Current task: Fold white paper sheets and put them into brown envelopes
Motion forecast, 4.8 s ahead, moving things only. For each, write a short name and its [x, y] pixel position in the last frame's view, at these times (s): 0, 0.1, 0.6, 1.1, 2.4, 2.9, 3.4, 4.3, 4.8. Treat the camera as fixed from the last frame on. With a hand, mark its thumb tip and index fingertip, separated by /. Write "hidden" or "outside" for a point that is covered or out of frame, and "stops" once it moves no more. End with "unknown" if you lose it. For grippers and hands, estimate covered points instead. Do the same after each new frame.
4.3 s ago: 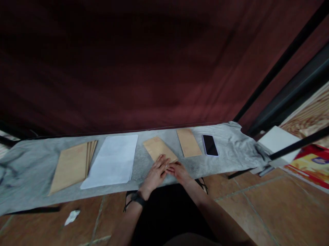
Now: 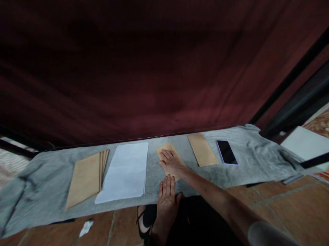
left hand: [176, 192]/[174, 178] [176, 192]/[174, 178] [179, 193]/[175, 178] [181, 195]/[175, 179] [183, 169]/[181, 159] [176, 154]/[173, 147] [178, 162]/[176, 153] [180, 185]/[179, 172] [180, 185]/[180, 172]
right hand: [162, 160]/[161, 152] [161, 162]/[160, 154] [175, 166]/[172, 157] [185, 188]/[181, 175] [186, 186]/[183, 174] [187, 185]/[184, 173] [186, 185]/[183, 173] [185, 182]/[181, 172] [178, 163]/[176, 155]

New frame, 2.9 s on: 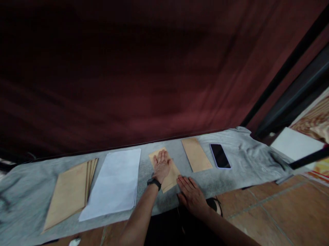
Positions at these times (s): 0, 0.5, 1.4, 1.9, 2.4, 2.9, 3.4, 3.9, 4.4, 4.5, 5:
left hand: [170, 161]/[167, 153] [171, 169]/[170, 160] [174, 194]/[173, 180] [174, 194]/[173, 180] [174, 194]/[173, 181] [175, 194]/[173, 180] [172, 194]/[172, 180] [170, 177]/[168, 166] [162, 161]/[156, 155] [168, 161]/[165, 153] [165, 156]/[159, 150]
right hand: [181, 194]/[177, 181] [180, 194]/[177, 181] [178, 190]/[174, 180] [172, 170]/[169, 161] [164, 169]/[163, 159] [164, 160]/[165, 152] [176, 184]/[175, 172] [173, 193]/[172, 181] [175, 192]/[171, 178] stops

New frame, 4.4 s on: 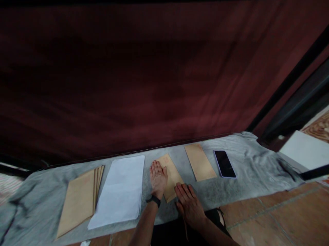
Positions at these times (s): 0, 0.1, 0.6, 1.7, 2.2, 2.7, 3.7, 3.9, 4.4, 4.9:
brown envelope: [169, 176] [168, 176] [169, 177] [168, 175] [168, 173] [174, 173] [170, 173] stops
left hand: [165, 169]/[159, 162] [171, 169]/[168, 161] [168, 164]/[162, 157] [164, 187]/[161, 178] [168, 188]/[165, 181] [174, 191]/[175, 181] [179, 176]/[177, 166] [178, 167]/[176, 161] [179, 170]/[177, 164] [181, 196]/[181, 182]
right hand: [179, 202]/[175, 189] [179, 202]/[175, 189] [179, 202]/[175, 188] [177, 203]/[173, 190] [179, 195]/[175, 184] unknown

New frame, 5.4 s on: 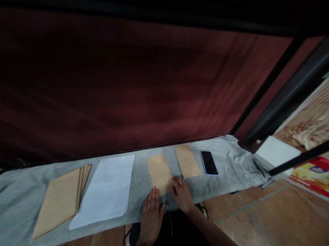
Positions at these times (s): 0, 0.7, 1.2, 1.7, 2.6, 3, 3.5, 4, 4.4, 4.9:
brown envelope: [160, 173] [167, 166] [187, 161] stops
left hand: [161, 206]/[159, 191] [161, 204]/[158, 192] [162, 205]/[161, 192] [162, 206]/[161, 192] [162, 206]/[161, 192] [162, 206]/[161, 192] [163, 206]/[161, 192] [162, 207]/[161, 193] [153, 204]/[153, 190] [124, 212]/[124, 203]
right hand: [175, 189]/[171, 180] [177, 177]/[175, 174] [196, 172]/[197, 168] [197, 174]/[200, 168] [180, 168]/[186, 155] [182, 167]/[187, 156] [181, 167]/[186, 157] [177, 173]/[178, 163] [167, 197]/[165, 185] [167, 196]/[165, 184]

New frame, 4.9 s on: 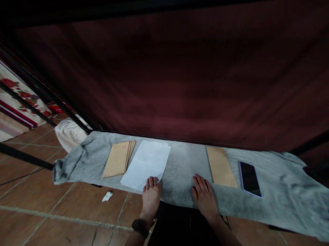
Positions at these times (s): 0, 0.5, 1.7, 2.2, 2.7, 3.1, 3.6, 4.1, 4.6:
white paper sheet: [149, 166] [172, 181] [185, 173] stops
left hand: [156, 185]/[156, 179] [187, 193]/[191, 189] [183, 195]/[192, 187] [186, 184]/[188, 172] [181, 176]/[176, 165] [180, 180]/[177, 168] [181, 188]/[179, 175] [183, 165]/[183, 154] [178, 156]/[175, 149]
right hand: [193, 190]/[193, 178] [199, 186]/[194, 178] [197, 181]/[191, 174] [191, 179]/[188, 170] [192, 176]/[194, 166] [197, 180]/[198, 169] [196, 188]/[197, 176] [187, 165]/[185, 156] [188, 155]/[191, 149]

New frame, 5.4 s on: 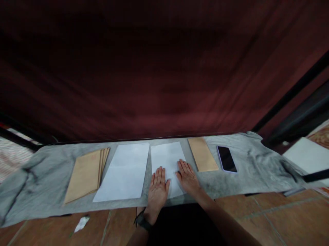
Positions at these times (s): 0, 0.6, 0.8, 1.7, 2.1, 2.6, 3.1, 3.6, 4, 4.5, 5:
white paper sheet: [169, 168] [171, 168] [171, 169] [175, 175] [174, 172] stops
left hand: [168, 182]/[165, 170] [162, 201]/[164, 188] [161, 200]/[165, 189] [159, 190]/[161, 190] [158, 180]/[157, 188] [158, 174]/[157, 178] [158, 174]/[156, 176] [178, 173]/[175, 163] [172, 174]/[172, 163] [162, 171]/[159, 161] [176, 180]/[174, 168]
right hand: [177, 174]/[178, 163] [190, 195]/[188, 180] [191, 196]/[188, 180] [197, 183]/[194, 184] [192, 174]/[192, 179] [190, 169]/[191, 167] [178, 172]/[177, 162] [180, 173]/[178, 164] [171, 167]/[170, 160] [181, 170]/[184, 160] [183, 172]/[186, 161]

